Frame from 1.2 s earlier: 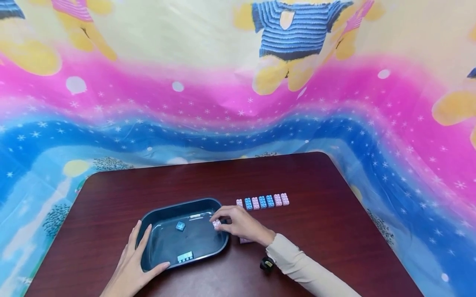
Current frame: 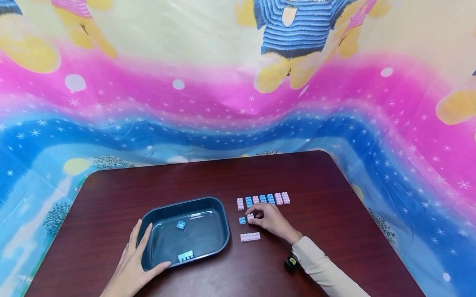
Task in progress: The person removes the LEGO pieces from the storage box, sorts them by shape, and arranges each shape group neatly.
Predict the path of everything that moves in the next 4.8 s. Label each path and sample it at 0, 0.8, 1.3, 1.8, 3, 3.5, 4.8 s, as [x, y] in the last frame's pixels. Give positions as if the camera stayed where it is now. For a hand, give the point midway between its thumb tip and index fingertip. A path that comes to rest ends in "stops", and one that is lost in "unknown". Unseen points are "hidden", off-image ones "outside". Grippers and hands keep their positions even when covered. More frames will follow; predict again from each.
right hand: [249, 219] [250, 219] [250, 218] [248, 211] [207, 227] [189, 244] [183, 259]

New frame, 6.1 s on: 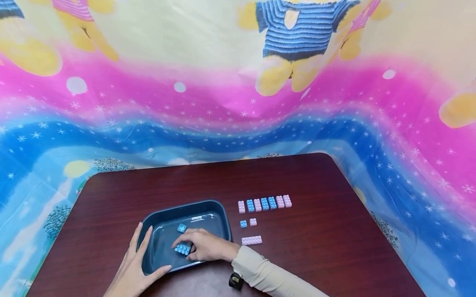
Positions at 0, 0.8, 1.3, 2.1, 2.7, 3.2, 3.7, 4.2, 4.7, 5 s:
rectangular blue LEGO brick: [183, 249] [187, 245] [196, 239] [220, 224] [252, 211] [274, 204] [292, 200] stops
right hand: [180, 254] [184, 249] [193, 241] [217, 226] [250, 212] [273, 204] [292, 200] stops

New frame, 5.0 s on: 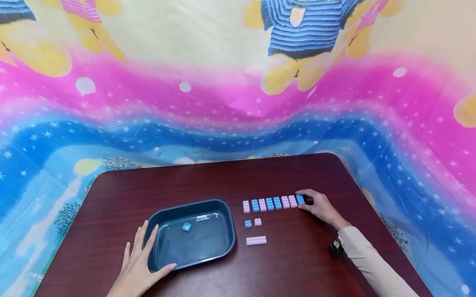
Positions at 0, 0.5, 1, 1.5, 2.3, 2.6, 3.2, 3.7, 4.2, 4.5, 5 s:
small square blue LEGO brick: [187, 227] [187, 227] [187, 227] [187, 227] [187, 227] [187, 227] [186, 227] [188, 227] [190, 224] [191, 224] [197, 223]
right hand: [300, 199] [301, 195] [273, 194] [237, 197] [188, 220] [181, 228] [185, 232] [187, 230] [189, 227] [190, 228] [195, 225]

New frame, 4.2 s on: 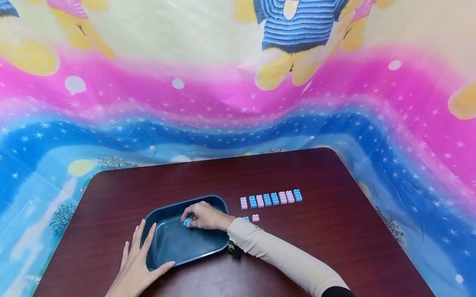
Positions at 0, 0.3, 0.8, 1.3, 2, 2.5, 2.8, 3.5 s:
small square blue LEGO brick: [187, 222] [188, 223] [194, 221] [204, 217] [222, 214] [242, 210] [253, 212] [265, 217]
right hand: [186, 226] [188, 226] [192, 223] [200, 219] [221, 215] [242, 211] [252, 214] [263, 218]

